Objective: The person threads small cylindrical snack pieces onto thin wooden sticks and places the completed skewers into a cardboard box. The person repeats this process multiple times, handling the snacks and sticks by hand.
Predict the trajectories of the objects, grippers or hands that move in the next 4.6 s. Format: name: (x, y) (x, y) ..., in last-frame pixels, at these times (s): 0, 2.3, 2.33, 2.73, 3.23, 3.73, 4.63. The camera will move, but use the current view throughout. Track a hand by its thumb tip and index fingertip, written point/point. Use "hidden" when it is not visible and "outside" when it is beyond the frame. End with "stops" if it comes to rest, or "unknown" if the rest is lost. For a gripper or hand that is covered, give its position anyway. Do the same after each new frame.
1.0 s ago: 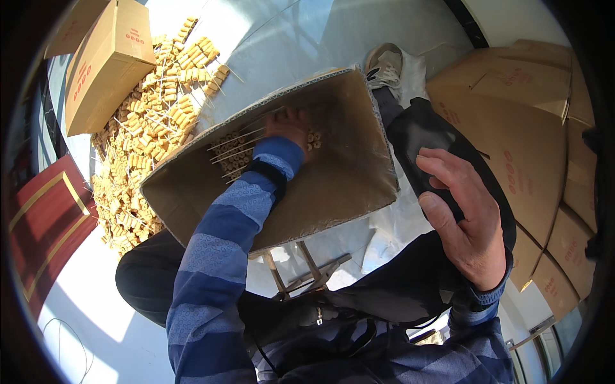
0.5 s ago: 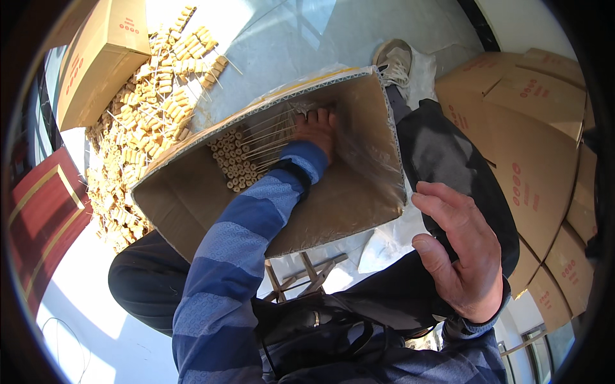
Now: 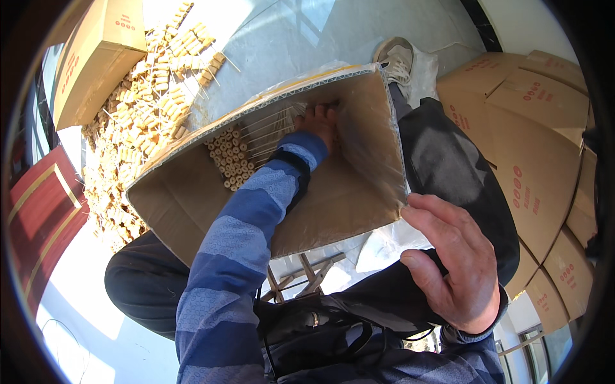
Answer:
bunch of snack skewers: hidden hidden hidden hidden (189, 248) (153, 297) (156, 305)
left hand: (331, 138)/(327, 116) (186, 262)/(177, 265) (185, 260)/(176, 263) (190, 255)/(187, 257) (207, 256)/(208, 256) (189, 322)/(195, 314) (194, 284)/(199, 280)
right hand: (405, 257)/(413, 214) (289, 266)/(292, 248) (292, 266)/(295, 248) (302, 262)/(304, 246) (296, 263)/(297, 248) (179, 356)/(166, 337) (178, 322)/(187, 319)

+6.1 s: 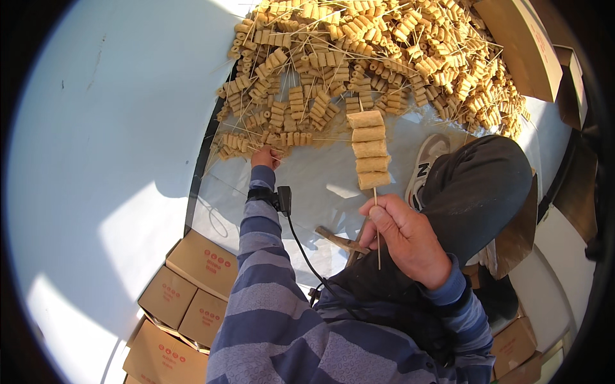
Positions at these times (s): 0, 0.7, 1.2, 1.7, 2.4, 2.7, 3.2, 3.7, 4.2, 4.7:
bunch of snack skewers: (370, 150) (378, 158) (409, 156) (454, 158) (458, 156) (430, 138) (409, 157) (443, 162) (484, 165) (466, 158)
small bunch of snack skewers: hidden (270, 153) (280, 157) (307, 140) (330, 133) (345, 129) hidden hidden hidden hidden
left hand: (268, 145)/(272, 150) (295, 177)/(296, 176) (307, 178)/(311, 182) (326, 170)/(328, 173) (342, 158)/(343, 160) (357, 173)/(365, 176) (403, 215)/(408, 218) (421, 242)/(425, 231) (272, 125)/(272, 113) (275, 128)/(273, 127)
right hand: (375, 212)/(368, 215) (382, 222)/(371, 222) (401, 221)/(383, 220) (431, 219)/(408, 215) (427, 212)/(410, 205) (415, 196)/(402, 191) (408, 228)/(394, 214) (424, 212)/(414, 209) (448, 203)/(432, 204) (433, 202)/(416, 204)

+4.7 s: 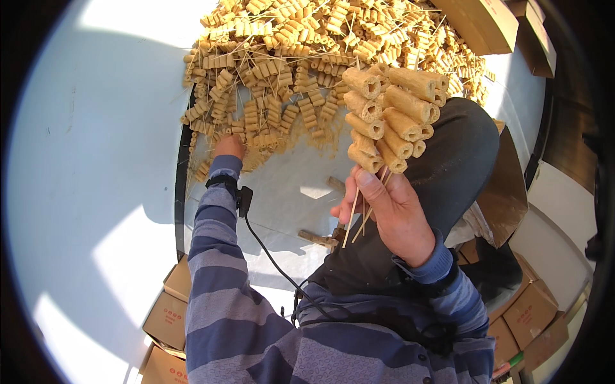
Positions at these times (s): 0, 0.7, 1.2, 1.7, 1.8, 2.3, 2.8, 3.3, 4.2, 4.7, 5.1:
bunch of snack skewers: (392, 117) (414, 136) (495, 201) (521, 240) (522, 238) (520, 230) (516, 230) (519, 238) (506, 231) (506, 233) (498, 231)
pair of snack skewers: hidden (271, 137) (471, 194) (517, 236) (517, 234) hidden hidden hidden hidden hidden hidden
left hand: (241, 144)/(239, 143) (278, 167)/(278, 167) (445, 249)/(442, 252) (545, 243)/(535, 189) (543, 221)/(540, 195) (534, 234)/(534, 187) (522, 240)/(528, 195) (520, 249)/(530, 201) (508, 244)/(514, 210) (513, 259)/(520, 211) (504, 251)/(511, 213)
right hand: (366, 171)/(351, 178) (381, 188)/(365, 194) (459, 245)/(439, 225) (491, 267)/(479, 257) (492, 269)/(482, 257) (495, 255)/(488, 237) (499, 247)/(486, 238) (501, 261)/(487, 261) (486, 256)/(486, 231) (489, 250)/(487, 237) (483, 249)/(488, 238)

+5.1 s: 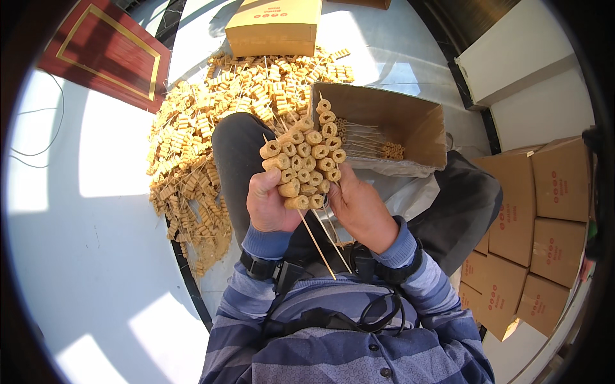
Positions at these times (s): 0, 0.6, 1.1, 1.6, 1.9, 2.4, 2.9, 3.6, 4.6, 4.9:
open cardboard box: (382, 130) (382, 130) (382, 130) (382, 130) (382, 130) (382, 130) (383, 132) (389, 131) (393, 127) (395, 126)
bunch of snack skewers: (303, 161) (280, 159) (286, 160) (303, 169) (320, 156) (379, 122) (391, 138) stops
left hand: (270, 171)/(302, 138) (238, 159)/(276, 130) (240, 159)/(287, 129) (287, 172)/(316, 142) (305, 161)/(327, 135) (392, 124)/(373, 104) (386, 152)/(394, 123) (389, 143)/(404, 124) (387, 137)/(396, 124) (388, 136)/(397, 123)
right hand: (329, 184)/(335, 172) (340, 184)/(323, 177) (339, 197)/(316, 196) (303, 214)/(325, 134) (319, 184)/(338, 132) (390, 173)/(406, 136) (403, 177)/(401, 162) (401, 176)/(399, 166) stops

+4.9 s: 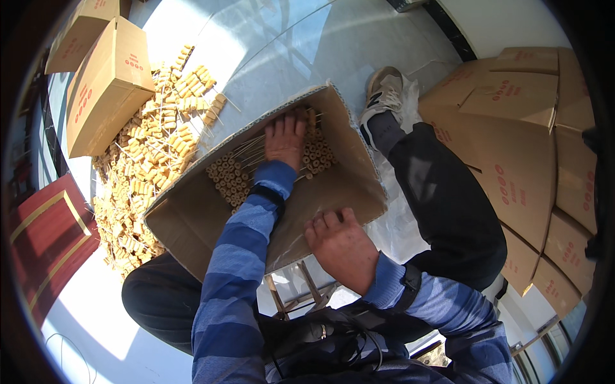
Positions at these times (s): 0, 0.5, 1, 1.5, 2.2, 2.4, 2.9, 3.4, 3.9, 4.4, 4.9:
open cardboard box: (271, 184) (255, 192) stops
bunch of snack skewers: (303, 132) (297, 131) (296, 137) (298, 130) (301, 142) (302, 138) (302, 145) (307, 144) (311, 148) (316, 153) (308, 150)
left hand: (296, 133)/(298, 108) (300, 135)/(302, 117) (297, 142)/(301, 116) (297, 133)/(297, 110) (294, 146)/(299, 127) (291, 154)/(300, 138) (299, 171)/(304, 161) (303, 159)/(304, 154) (302, 158)/(304, 152) (301, 152)/(309, 142) (302, 158)/(309, 149)
right hand: (321, 242)/(315, 223) (312, 168)/(317, 163) (318, 138)/(315, 138) (316, 138)/(312, 135) (319, 151)/(318, 144) (321, 147)/(321, 145) (328, 143)/(327, 142) (332, 138)/(330, 140) (336, 139)/(338, 133) (336, 159)/(340, 156) (319, 122)/(326, 120)

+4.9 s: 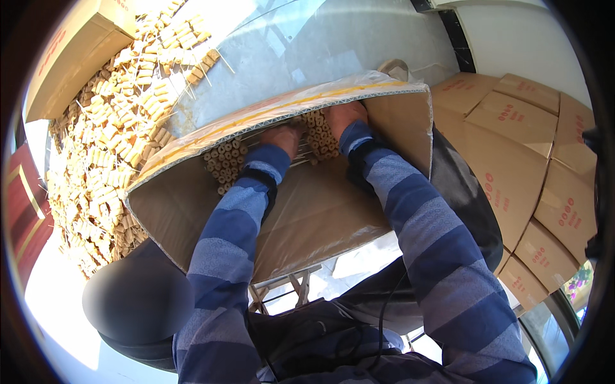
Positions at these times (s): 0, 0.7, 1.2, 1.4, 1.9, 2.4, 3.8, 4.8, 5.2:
open cardboard box: (288, 178) (288, 178) (288, 178) (288, 178) (288, 178) (288, 178) (285, 182) (297, 164) (297, 166)
bunch of snack skewers: (317, 129) (315, 124) (314, 124) (322, 120) stops
left hand: (294, 135)/(300, 126) (303, 122)/(308, 102) (302, 126)/(306, 104) (296, 124)/(305, 104) (285, 126)/(281, 118) (304, 114)/(285, 117) (266, 168)/(257, 124) (104, 316)/(101, 306) (112, 314)/(104, 303)
right hand: (322, 100)/(327, 99) (322, 128)/(321, 100) (322, 134)/(322, 115) (353, 187)/(348, 177) (381, 223)/(375, 204) (371, 222)/(365, 202) (354, 207)/(345, 197) (379, 66)/(365, 72) (391, 81)/(374, 88)

